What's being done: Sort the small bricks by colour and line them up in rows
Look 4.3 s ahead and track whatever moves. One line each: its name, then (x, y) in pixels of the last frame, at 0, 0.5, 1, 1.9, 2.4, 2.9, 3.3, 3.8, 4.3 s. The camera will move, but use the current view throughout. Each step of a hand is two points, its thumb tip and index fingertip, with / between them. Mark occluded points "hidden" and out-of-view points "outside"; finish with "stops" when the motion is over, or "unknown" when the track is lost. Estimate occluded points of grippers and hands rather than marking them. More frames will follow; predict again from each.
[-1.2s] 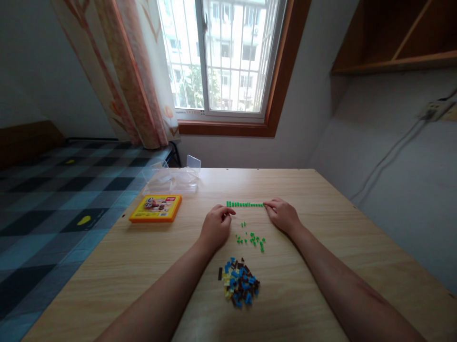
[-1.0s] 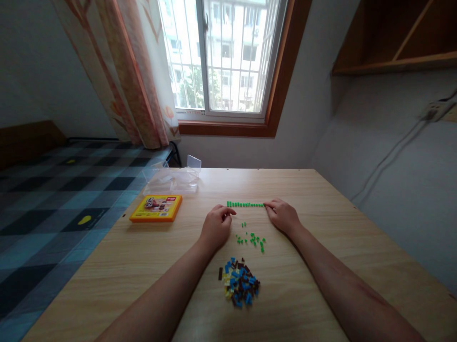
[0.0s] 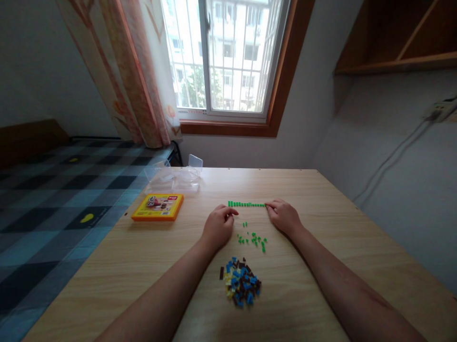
small green brick: (246, 224) (246, 224) (259, 219) (267, 205) stops
small green brick: (244, 225) (244, 225) (244, 225) (244, 225) (244, 225) (246, 224) (247, 224) (271, 205) (269, 205)
left hand: (230, 216)/(238, 216) (235, 221)/(243, 220) (240, 222)/(244, 223) (240, 222)/(244, 224) (239, 221)/(243, 221) (240, 224)/(243, 226) (234, 219)/(238, 219) stops
right hand: (268, 206)/(264, 207) (256, 221)/(249, 221) (261, 220)/(259, 222) (270, 206)/(267, 206) (270, 206)/(267, 206) (256, 220)/(249, 219) (252, 224)/(248, 227) (273, 206)/(270, 207) (272, 206)/(268, 206)

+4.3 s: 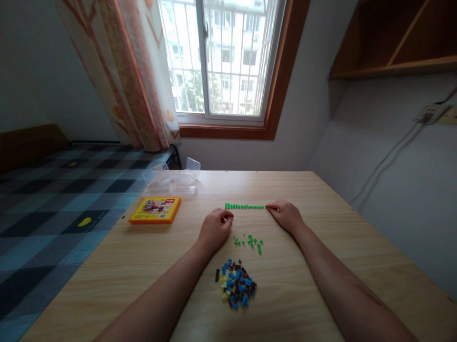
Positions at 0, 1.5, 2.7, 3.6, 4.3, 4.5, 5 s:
left hand: (230, 218)/(234, 219) (233, 235)/(236, 236) (232, 231)/(233, 232) (232, 232)/(234, 233) (237, 239)/(236, 237) (238, 240)/(233, 236) (239, 239)/(232, 236)
right hand: (269, 208)/(266, 208) (255, 235)/(250, 238) (255, 232)/(255, 235) (257, 226)/(254, 229) (260, 233)/(252, 230) (262, 234)/(252, 228) (262, 234)/(251, 225)

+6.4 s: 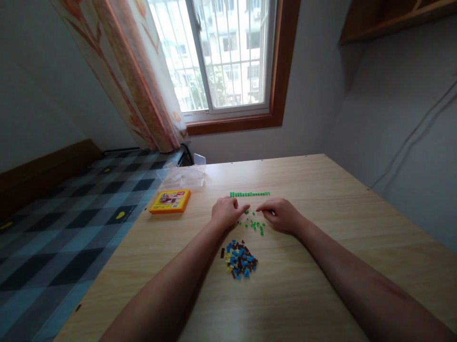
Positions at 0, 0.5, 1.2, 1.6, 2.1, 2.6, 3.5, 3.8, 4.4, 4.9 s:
left hand: (247, 206)/(235, 212) (248, 217)/(236, 216) (235, 207)/(228, 211) (233, 203)/(225, 209) (233, 204)/(225, 210) (235, 208)/(230, 211) (240, 220)/(249, 224) (239, 217)/(249, 220) (241, 223)/(256, 222) (240, 223)/(255, 225)
right hand: (265, 212)/(256, 214) (264, 216)/(254, 220) (247, 225)/(245, 227) (261, 213)/(262, 217) (259, 214)/(259, 216) (264, 217)/(258, 221) (267, 222)/(256, 226) (266, 222)/(253, 225) (268, 218)/(256, 222) (269, 227)/(254, 231)

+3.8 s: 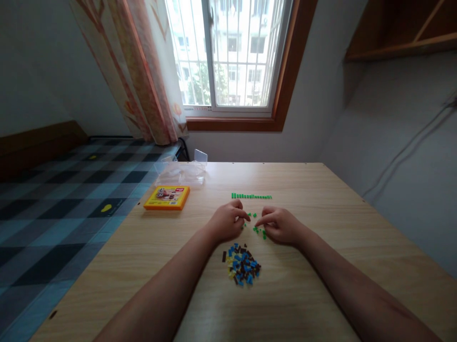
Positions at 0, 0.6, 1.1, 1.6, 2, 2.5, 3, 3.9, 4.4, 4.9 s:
small green brick: hidden hidden hidden (267, 229) (266, 229) (267, 227) (267, 226) (272, 224) (268, 222) (266, 218)
left hand: (241, 219)/(251, 223) (243, 225)/(259, 225) (243, 226)/(258, 228) (244, 226)/(256, 228) (247, 232)/(262, 230) (253, 237)/(267, 237) (239, 209)/(248, 207) (230, 201)/(236, 198) (248, 222)/(257, 223) (238, 209)/(249, 208)
right hand: (269, 226)/(256, 228) (271, 222)/(259, 225) (272, 231)/(257, 235) (275, 221)/(266, 224) (273, 228)/(266, 230) (273, 227)/(267, 229) (275, 228)/(267, 228) (270, 211)/(263, 207) (271, 223)/(270, 224) (269, 219)/(264, 219)

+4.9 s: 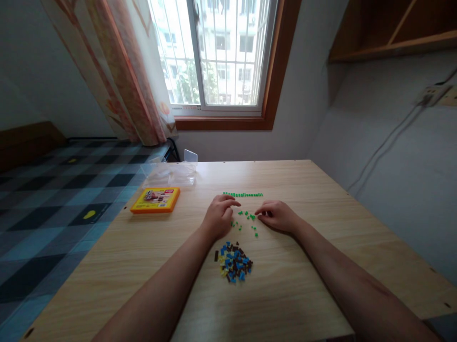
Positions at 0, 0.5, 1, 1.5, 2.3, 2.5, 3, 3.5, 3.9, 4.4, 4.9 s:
small green brick: (257, 216) (255, 213) (257, 209) (259, 205) (264, 203) (264, 203) (267, 194) (263, 194) stops
left hand: (229, 209)/(240, 207) (221, 203)/(229, 204) (224, 204)/(229, 208) (224, 203)/(230, 206) (222, 201)/(229, 202) (221, 201)/(228, 202) (220, 200)/(227, 200) (221, 201)/(227, 202) (221, 201)/(227, 202) (226, 205)/(232, 208) (229, 213)/(240, 214)
right hand: (260, 217)/(255, 217) (258, 214)/(254, 216) (260, 209)/(256, 210) (261, 210)/(259, 207) (271, 202)/(268, 199) (267, 205)/(266, 203) (269, 194)/(268, 195) (266, 194)/(264, 195) (266, 194)/(264, 194) (255, 207)/(248, 207) (254, 214)/(247, 215)

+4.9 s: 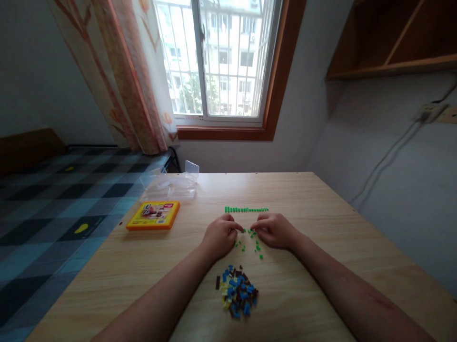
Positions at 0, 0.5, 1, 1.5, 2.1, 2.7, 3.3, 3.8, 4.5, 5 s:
small green brick: (252, 231) (272, 217) (272, 209) stops
small green brick: hidden (254, 234) (254, 234) (254, 234) (254, 234) (254, 231) (268, 222) (274, 209) stops
right hand: (259, 232)/(252, 233) (275, 217)/(272, 220) (274, 210)/(272, 212) (272, 209)/(270, 210) (270, 210)/(266, 208) (256, 226)/(254, 228) (270, 221)/(269, 223) (277, 208)/(276, 210) (275, 208)/(273, 210) (275, 208)/(272, 208)

